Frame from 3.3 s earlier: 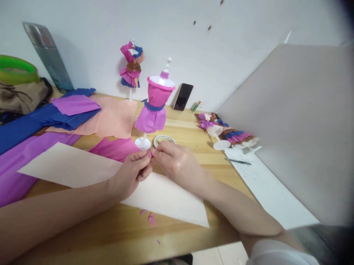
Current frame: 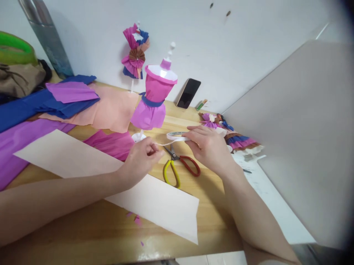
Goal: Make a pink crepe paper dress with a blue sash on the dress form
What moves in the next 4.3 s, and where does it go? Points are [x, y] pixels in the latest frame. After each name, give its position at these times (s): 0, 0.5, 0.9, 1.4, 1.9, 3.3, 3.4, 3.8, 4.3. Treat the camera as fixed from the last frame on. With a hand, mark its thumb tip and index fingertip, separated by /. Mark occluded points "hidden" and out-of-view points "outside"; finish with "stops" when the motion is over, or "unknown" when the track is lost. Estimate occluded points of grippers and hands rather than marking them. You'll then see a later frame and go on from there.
white tape roll: [178, 136] [177, 142] [180, 145] [177, 150] [177, 147] [171, 146] [170, 144] stops
left hand: [163, 152]/[156, 153] [161, 150]/[157, 160] [166, 155]/[167, 157] [160, 157]/[158, 166] [166, 151]/[165, 143] [166, 149]/[165, 162] [166, 147]/[166, 160] [162, 146]/[161, 158] [165, 145]/[162, 159]
right hand: [188, 138]/[180, 139] [189, 142]/[182, 145] [189, 145]/[183, 146] [185, 152]/[179, 152] [184, 147]/[178, 143] unknown

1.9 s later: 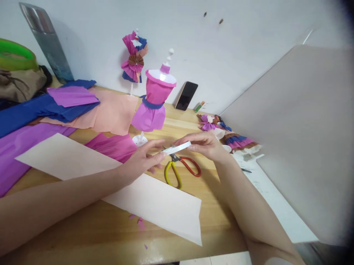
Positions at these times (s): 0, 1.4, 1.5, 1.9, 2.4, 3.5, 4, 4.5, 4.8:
white tape roll: [177, 148] [171, 146] [170, 145] [168, 142] [169, 143] [169, 142] [169, 146] [167, 150] [168, 154]
left hand: [167, 152]/[165, 144] [167, 150]/[167, 163] [167, 148]/[167, 161] [163, 147]/[162, 159] [165, 146]/[163, 160] [164, 146]/[164, 159] [167, 150]/[164, 160] [167, 158]/[168, 161] [166, 163]/[168, 167]

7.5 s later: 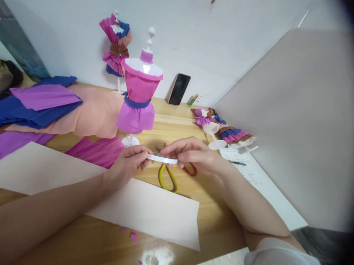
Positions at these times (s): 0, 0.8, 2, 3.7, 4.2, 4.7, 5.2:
white tape roll: [163, 158] [161, 154] [160, 146] [157, 144] [159, 144] [164, 150] [163, 148]
red and yellow scissors: [170, 169] [170, 169] [170, 169] hidden [201, 164] [194, 162] [197, 159]
short white tape strip: hidden hidden [181, 132] [177, 123] [178, 122] [184, 129] [172, 149]
right hand: [179, 160]/[163, 156] [174, 162]/[162, 156] [185, 121]/[188, 125] unknown

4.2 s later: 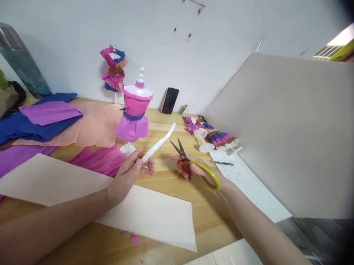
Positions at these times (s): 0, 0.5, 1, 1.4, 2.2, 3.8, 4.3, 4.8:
red and yellow scissors: [189, 163] [182, 162] [187, 161] [175, 169] [172, 169] stops
short white tape strip: [171, 130] [176, 136] [167, 155] stops
right hand: [190, 165]/[175, 160] [182, 159]/[179, 173] [178, 163]/[179, 169] [173, 174]/[170, 161] [167, 100]/[171, 100] [164, 103]/[178, 98] [172, 103]/[182, 97] [178, 101]/[180, 100]

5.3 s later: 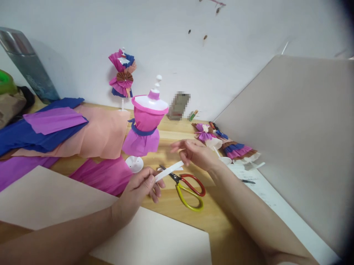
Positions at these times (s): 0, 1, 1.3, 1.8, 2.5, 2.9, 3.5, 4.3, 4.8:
white tape roll: [169, 171] [176, 177] [176, 176] [176, 175] [179, 178] [174, 170] [173, 169] [175, 173] [175, 176]
red and yellow scissors: [181, 183] [181, 183] [181, 183] [181, 183] [181, 183] [181, 185] [187, 189] stops
short white tape strip: [179, 169] [179, 169] [179, 169] [179, 169] [179, 169] [179, 169] [168, 163] [154, 157] [177, 153]
left hand: [157, 174]/[159, 185] [152, 170]/[152, 180] [154, 171]/[155, 177] [160, 172]/[155, 178] [167, 182]/[162, 187] [165, 176]/[158, 181] [161, 172]/[155, 177] stops
right hand: [183, 142]/[173, 148] [196, 174]/[188, 182] [196, 173]/[188, 180] [196, 170]/[188, 178] [190, 161]/[181, 160] [190, 191]/[189, 187] [180, 168]/[179, 169] [181, 168]/[175, 168] [181, 157]/[174, 154]

